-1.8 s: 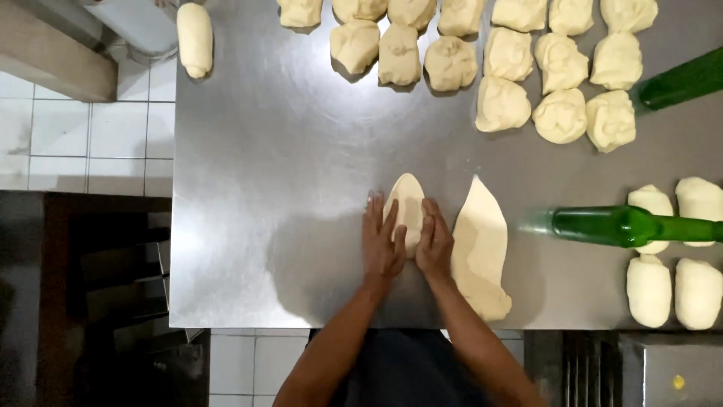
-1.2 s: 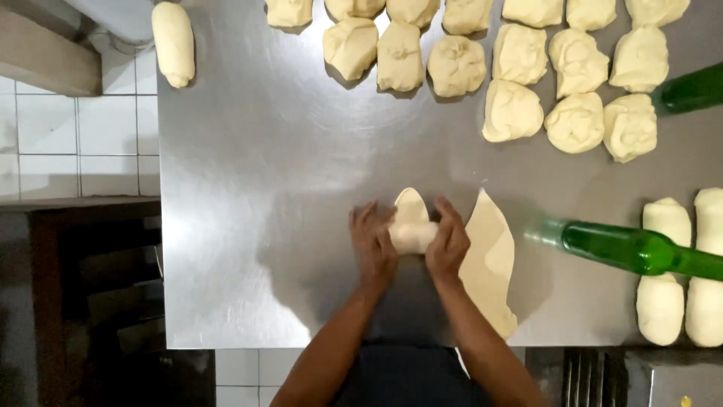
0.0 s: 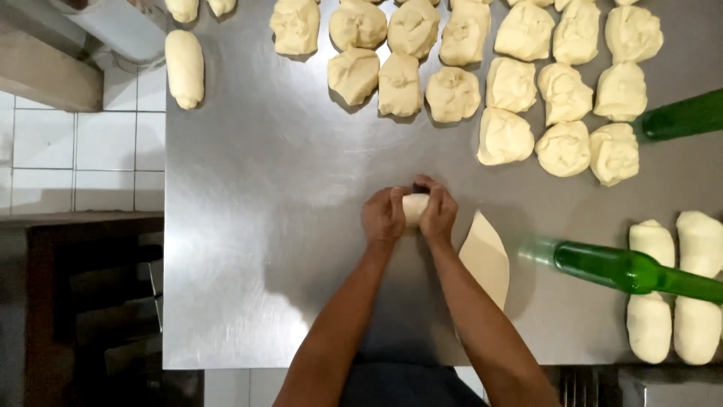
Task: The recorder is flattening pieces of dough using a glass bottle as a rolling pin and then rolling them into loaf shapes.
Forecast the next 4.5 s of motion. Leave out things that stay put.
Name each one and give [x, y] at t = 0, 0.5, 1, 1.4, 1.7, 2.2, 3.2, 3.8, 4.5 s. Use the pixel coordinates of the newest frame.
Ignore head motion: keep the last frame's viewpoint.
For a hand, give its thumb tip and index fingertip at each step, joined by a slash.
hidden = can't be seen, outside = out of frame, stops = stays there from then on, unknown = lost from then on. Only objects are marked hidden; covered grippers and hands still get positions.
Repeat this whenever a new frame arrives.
dough piece shaped into a loaf: [415, 209] [389, 216] [303, 157] [214, 31] [231, 68] stops
dough piece shaped into a loaf: [485, 266] [485, 266] [485, 266] [485, 266] [485, 266] [476, 293] [475, 273] [473, 269] [488, 264]
left hand: [397, 196]/[404, 197] [289, 285]/[285, 272] [296, 298]/[288, 287] [327, 298]/[322, 291] [305, 304]/[302, 295] [439, 373]/[445, 339] [496, 341]/[476, 315] [493, 324]/[476, 297] [480, 269]/[475, 251]
right hand: [437, 188]/[421, 184] [388, 244]/[369, 209] [286, 151]/[293, 124] [183, 45]/[204, 3] [242, 134]/[255, 102] [462, 372]/[478, 331] [492, 327]/[497, 319] [486, 306]/[485, 298] [523, 267]/[515, 251]

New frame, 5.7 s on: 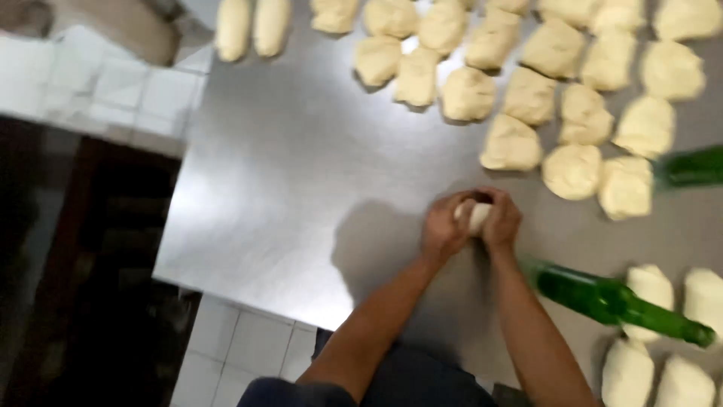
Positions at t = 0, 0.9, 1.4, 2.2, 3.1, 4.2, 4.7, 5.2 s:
green glass bottle: [610, 302] [610, 302] [610, 302] [610, 302] [594, 288] hidden [229, 277] [168, 249]
dough piece shaped into a loaf: [477, 217] [431, 217] [172, 91] [182, 88] [214, 90] [208, 105] stops
pale dough piece: [334, 14] [334, 14] [334, 14] [334, 14] [334, 14] [339, 16] [299, 248] [225, 247]
left hand: [468, 208]/[466, 197] [214, 270]/[214, 263] [186, 245]/[175, 235] [197, 199]/[179, 183] [230, 96]/[205, 70] unknown
right hand: [494, 199]/[480, 194] [431, 229]/[430, 213] [169, 88]/[200, 60] [317, 207]/[330, 194] [542, 268]/[588, 270] [331, 12]/outside [292, 227]/[272, 221] [148, 267]/[150, 243]

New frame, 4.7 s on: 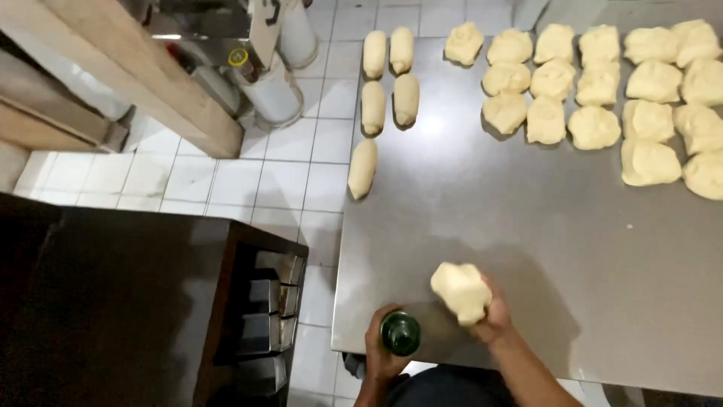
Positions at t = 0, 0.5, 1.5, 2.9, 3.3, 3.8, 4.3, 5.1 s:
green glass bottle: [400, 332] [312, 331] [408, 221] [381, 324] [423, 193] [408, 244] [356, 266] [482, 338]
pale dough piece: [461, 292] [384, 307] [393, 289] [393, 280] [390, 289] [387, 282] stops
pale dough piece: [463, 43] [463, 43] [463, 43] [463, 43] [463, 43] [465, 47] [487, 125] [464, 330]
left hand: [416, 340]/[393, 307] [341, 348]/[321, 307] [399, 244]/[390, 238] [375, 354]/[372, 321] [405, 241]/[397, 198] [380, 287]/[370, 266] [364, 328]/[344, 308] [462, 359]/[442, 305]
right hand: [482, 264]/[457, 263] [368, 323]/[375, 296] [413, 235]/[415, 235] [393, 362]/[398, 318] [420, 193]/[420, 184] [447, 72]/[462, 30] [528, 115]/[491, 102] [505, 343]/[523, 329]

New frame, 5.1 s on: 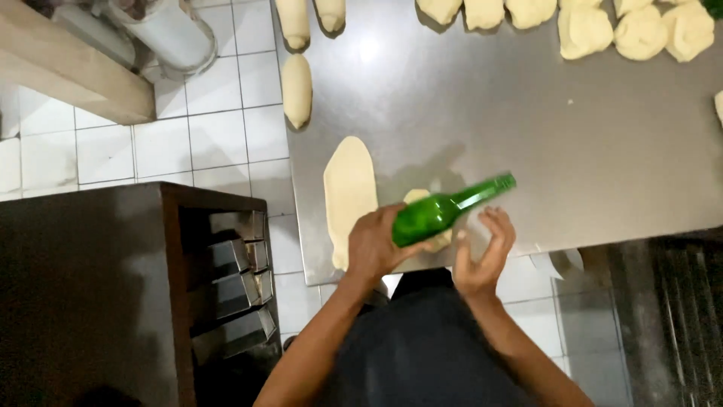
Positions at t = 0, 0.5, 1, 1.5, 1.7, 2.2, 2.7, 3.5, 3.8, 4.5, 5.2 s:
green glass bottle: [443, 211] [442, 150] [430, 106] [445, 211] [443, 252] [425, 136] [410, 83] [385, 247] [455, 218] [498, 123] [509, 101]
pale dough piece: [427, 222] [422, 194] [418, 171] [418, 179] [414, 193] [418, 198] [423, 189] stops
pale dough piece: [439, 9] [439, 9] [439, 9] [439, 9] [439, 9] [439, 9] [435, 14] [524, 170] [481, 199] [475, 179] [481, 167]
left hand: [430, 248]/[403, 204] [417, 130]/[407, 135] [410, 99]/[396, 100] [425, 206]/[405, 189] [431, 264]/[413, 242] [431, 163]/[402, 118] [421, 110]/[385, 103] [406, 275]/[393, 263] [473, 262]/[437, 239] [479, 108]/[462, 114] [487, 67]/[462, 80]
right hand: [467, 223]/[481, 205] [427, 123]/[431, 129] [423, 96]/[418, 94] [438, 222]/[434, 197] [443, 273]/[437, 237] [425, 129]/[421, 115] [423, 25]/outside [582, 157]/[544, 141] [467, 230]/[475, 197] [491, 91]/[498, 107] [505, 86]/[503, 86]

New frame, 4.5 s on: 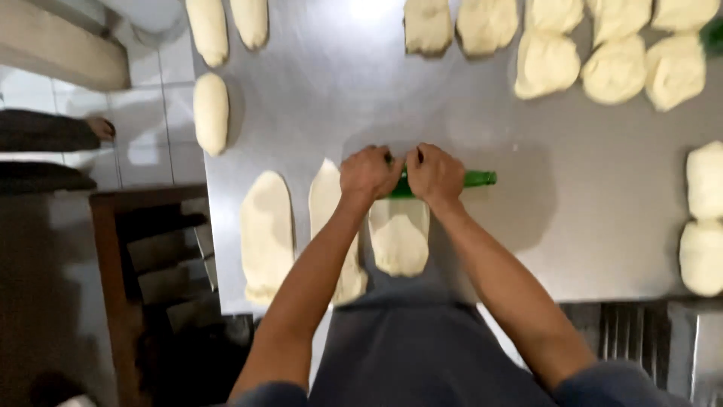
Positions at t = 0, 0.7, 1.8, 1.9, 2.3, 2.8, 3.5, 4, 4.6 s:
green glass bottle: [420, 182] [423, 169] [407, 119] [397, 116] [371, 252] [349, 289] [513, 283] [503, 192] [511, 179]
pale dough piece: outside outside outside outside outside [467, 235] [489, 280] [475, 240] [471, 233]
left hand: [402, 163]/[388, 164] [397, 133]/[380, 136] [404, 149]/[374, 124] [398, 151]/[365, 137] [379, 286]/[357, 264] [358, 328]/[346, 307] [488, 306]/[473, 258] [481, 172]/[467, 171] [487, 156]/[458, 153]
right hand: [413, 149]/[422, 165] [419, 153]/[422, 149] [403, 30]/[407, 1] outside outside [497, 235]/[459, 222] [541, 292]/[540, 283] [498, 161]/[499, 167] [500, 160]/[496, 161]

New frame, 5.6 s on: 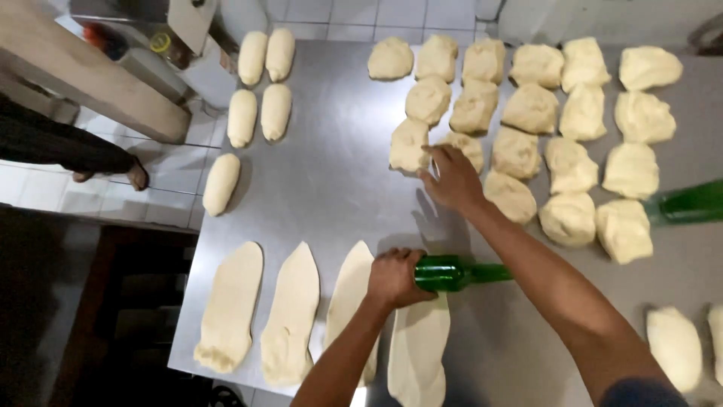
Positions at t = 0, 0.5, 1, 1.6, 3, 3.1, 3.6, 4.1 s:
green glass bottle: [452, 272] hidden hidden outside [527, 292] [526, 264] outside [520, 352]
pale dough piece: [390, 59] [390, 53] [420, 136] [586, 400] [489, 354] [485, 331] [487, 337] [491, 350]
right hand: [421, 173]/[425, 148] [367, 79]/[371, 41] [456, 116]/[438, 113] outside [512, 288]/[509, 275] [511, 250]/[508, 249] outside/[508, 398] [503, 372]/[511, 333]

